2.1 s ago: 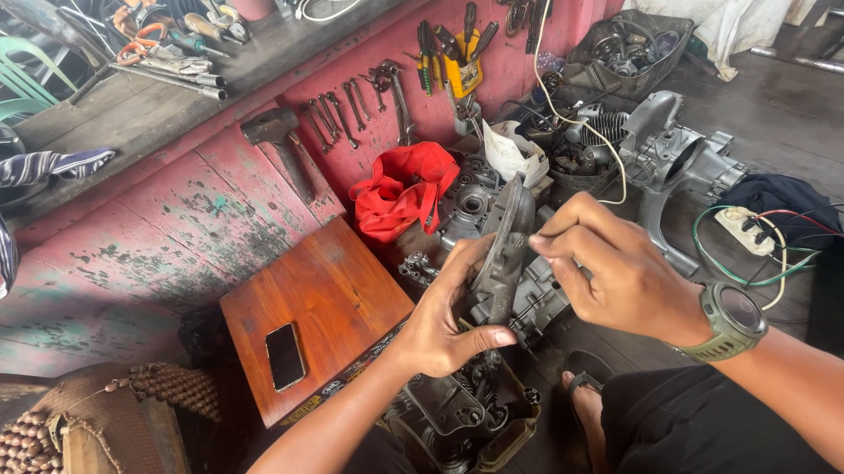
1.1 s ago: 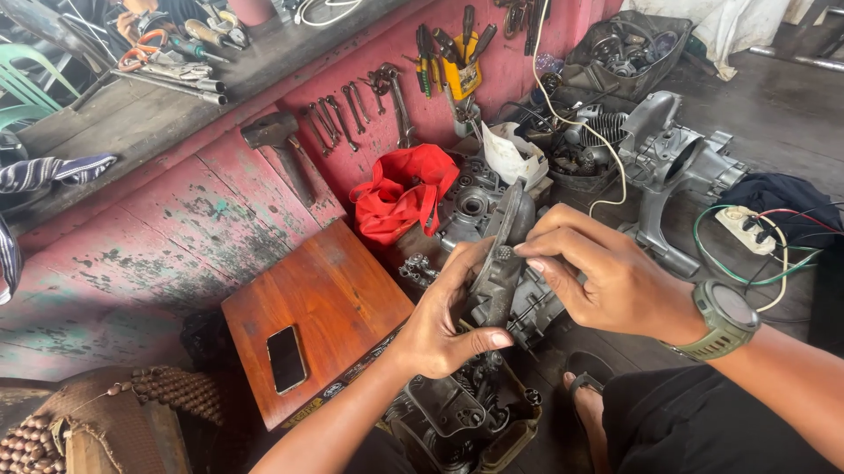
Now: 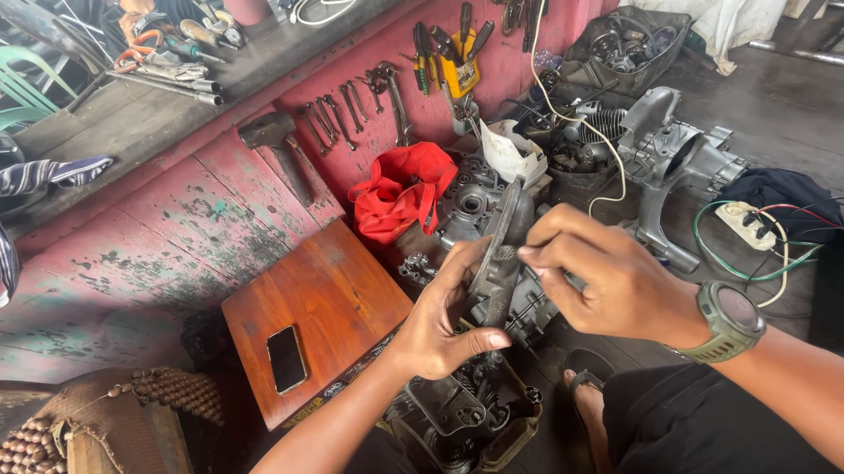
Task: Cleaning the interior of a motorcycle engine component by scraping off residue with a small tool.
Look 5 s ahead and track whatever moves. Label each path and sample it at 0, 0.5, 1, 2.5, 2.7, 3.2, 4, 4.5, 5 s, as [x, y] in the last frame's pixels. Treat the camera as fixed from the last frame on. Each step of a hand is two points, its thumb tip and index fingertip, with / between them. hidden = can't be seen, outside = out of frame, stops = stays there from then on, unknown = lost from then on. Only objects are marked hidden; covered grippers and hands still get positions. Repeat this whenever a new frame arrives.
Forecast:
right hand: [534, 267]/[547, 269] [533, 270]/[546, 270] [547, 254]/[564, 265] [544, 258]/[552, 271] [549, 256]/[554, 268] [542, 257]/[545, 270] [537, 254]/[538, 270] [549, 252]/[538, 259] [543, 252]/[523, 258]

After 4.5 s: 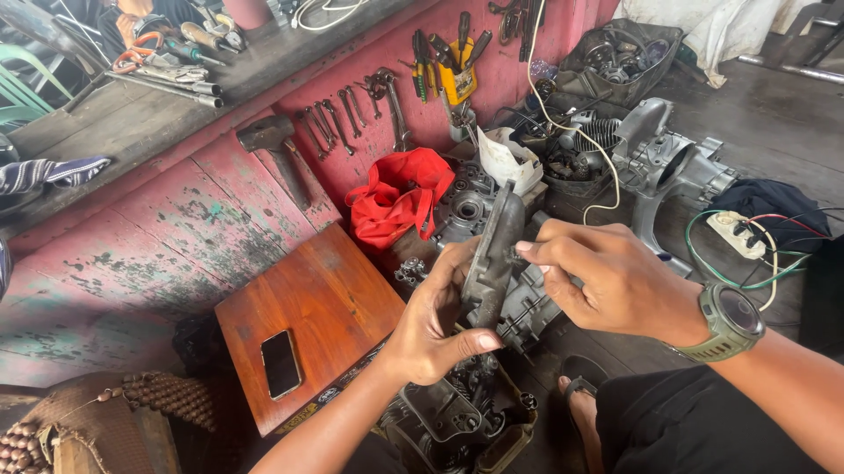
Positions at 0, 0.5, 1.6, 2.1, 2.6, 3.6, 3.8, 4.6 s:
round grey metal engine cover: [494, 253] [501, 260] [505, 268] [500, 242] [490, 225] [491, 224] [493, 224] [498, 227]
left hand: [501, 343]/[486, 236] [507, 348]/[496, 237] [528, 355]/[497, 252] [526, 335]/[488, 241] [521, 325]/[481, 240] [521, 326]/[481, 237] [521, 327]/[482, 239] [524, 333]/[488, 244]
right hand: [548, 259]/[537, 266] [542, 258]/[522, 264] [534, 265]/[507, 261] [523, 253]/[523, 256] [531, 250]/[541, 264] [528, 257]/[543, 272] [540, 240]/[552, 258] [529, 259]/[543, 275]

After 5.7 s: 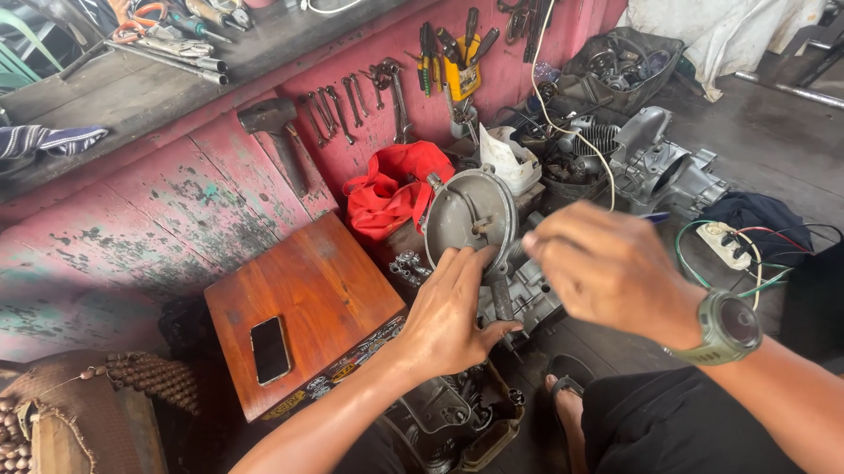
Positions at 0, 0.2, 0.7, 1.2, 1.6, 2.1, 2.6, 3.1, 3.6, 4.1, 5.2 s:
round grey metal engine cover: [471, 224] [468, 223] [470, 220] [469, 220] [472, 221] [477, 221] [501, 232] [502, 242] [509, 245] stops
small blue-handled scraping tool: [527, 240] [533, 229] [569, 247] [590, 224] [596, 231] [599, 231] [603, 228] [608, 219] [585, 241] [579, 253] [603, 237]
right hand: [539, 251]/[545, 268] [551, 232]/[553, 250] [516, 269]/[524, 271] [553, 220]/[554, 230] [544, 233]/[564, 257] [549, 240]/[558, 254] [555, 245]/[559, 251] [551, 225]/[560, 239] [534, 249]/[541, 262] [528, 252]/[529, 265] [547, 247]/[553, 262]

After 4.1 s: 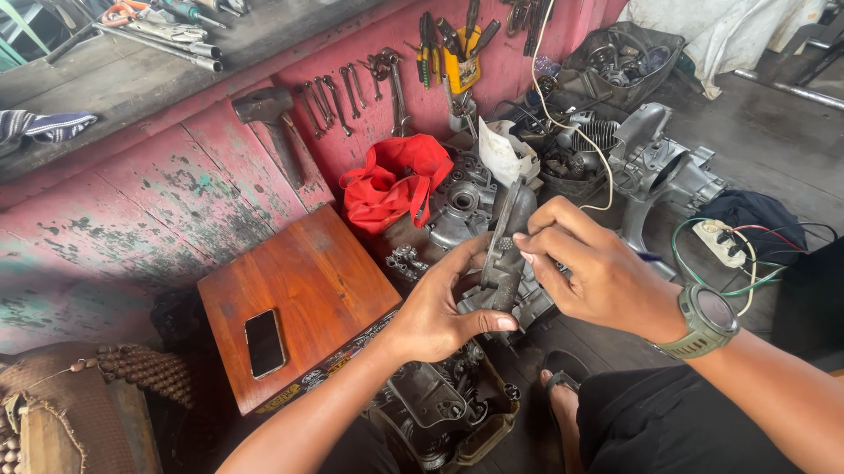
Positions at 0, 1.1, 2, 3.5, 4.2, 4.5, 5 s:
round grey metal engine cover: [508, 246] [508, 247] [501, 249] [484, 235] [490, 230] [494, 230] [489, 218]
small blue-handled scraping tool: [580, 250] [605, 234] [586, 229] hidden [511, 247] [517, 249] hidden
left hand: [513, 323]/[499, 237] [517, 323]/[504, 236] [514, 313]/[495, 234] [505, 301]/[484, 227] [517, 312]/[489, 228] [519, 312]/[488, 227] [516, 316]/[479, 227]
right hand: [529, 249]/[529, 262] [548, 244]/[553, 259] [528, 253]/[538, 259] [513, 257]/[509, 260] [526, 244]/[528, 254] [534, 250]/[538, 259] [528, 277]/[522, 270]

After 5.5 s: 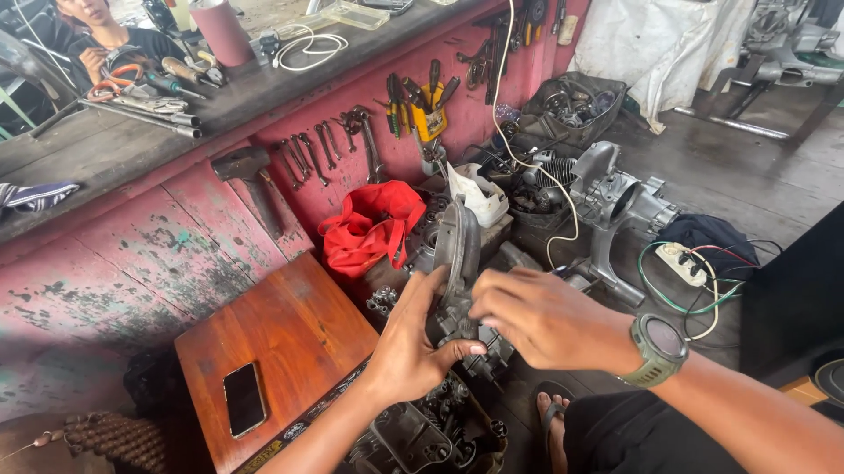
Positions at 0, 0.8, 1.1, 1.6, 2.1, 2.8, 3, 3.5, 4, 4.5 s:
round grey metal engine cover: [456, 255] [462, 257] [450, 250] [421, 250] [408, 255] [400, 263] [404, 255] [406, 245] [412, 245] [422, 248]
small blue-handled scraping tool: hidden [535, 265] [525, 272] [459, 278] hidden hidden hidden hidden hidden [445, 298]
left hand: [484, 346]/[448, 268] [487, 357]/[452, 272] [481, 349]/[442, 270] [461, 338]/[424, 266] [458, 344]/[412, 271] [443, 344]/[396, 273] [443, 333]/[397, 266] [439, 344]/[394, 262] [437, 347]/[394, 263] [439, 355]/[404, 269]
right hand: [488, 320]/[479, 319] [494, 296]/[485, 295] [490, 305]/[482, 301] [472, 281]/[464, 276] [454, 300]/[446, 296] [455, 285]/[449, 282] [461, 289]/[451, 286] [455, 300]/[470, 304] [458, 274]/[467, 285] [453, 302]/[467, 307]

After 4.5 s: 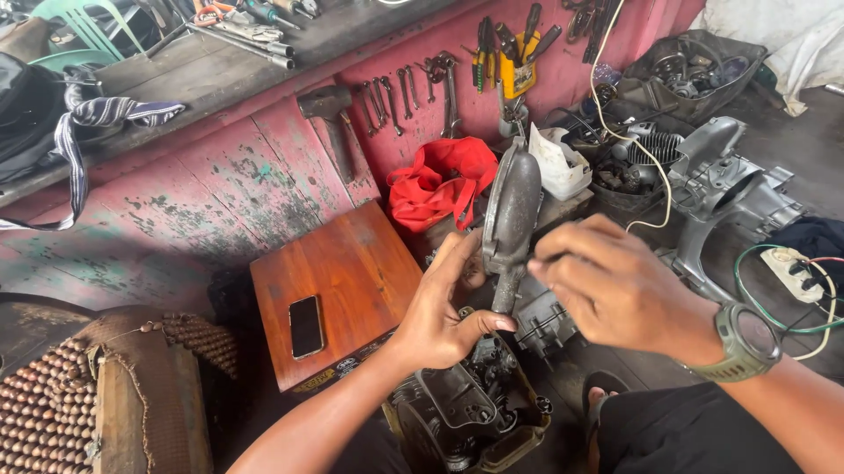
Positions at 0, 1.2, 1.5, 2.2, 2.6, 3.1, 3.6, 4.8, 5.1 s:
round grey metal engine cover: [512, 211] [562, 214] [556, 221] [534, 248] [521, 235] [515, 233] [523, 235] [525, 237] [527, 243]
small blue-handled scraping tool: [530, 267] [656, 222] [658, 193] [621, 208] [626, 184] [628, 227] [629, 228] [692, 207] [648, 215]
left hand: [513, 326]/[486, 230] [530, 326]/[511, 251] [490, 326]/[477, 209] [516, 309]/[492, 219] [518, 297]/[481, 220] [524, 292]/[474, 217] [533, 303]/[465, 213] [528, 297]/[469, 213] [530, 302]/[484, 218]
right hand: [538, 273]/[553, 281] [635, 194]/[654, 238] [630, 192]/[643, 226] [593, 209]/[578, 175] [604, 224]/[609, 153] [582, 235]/[562, 243] [582, 230]/[560, 236] [619, 208]/[608, 230] [614, 238]/[578, 241]

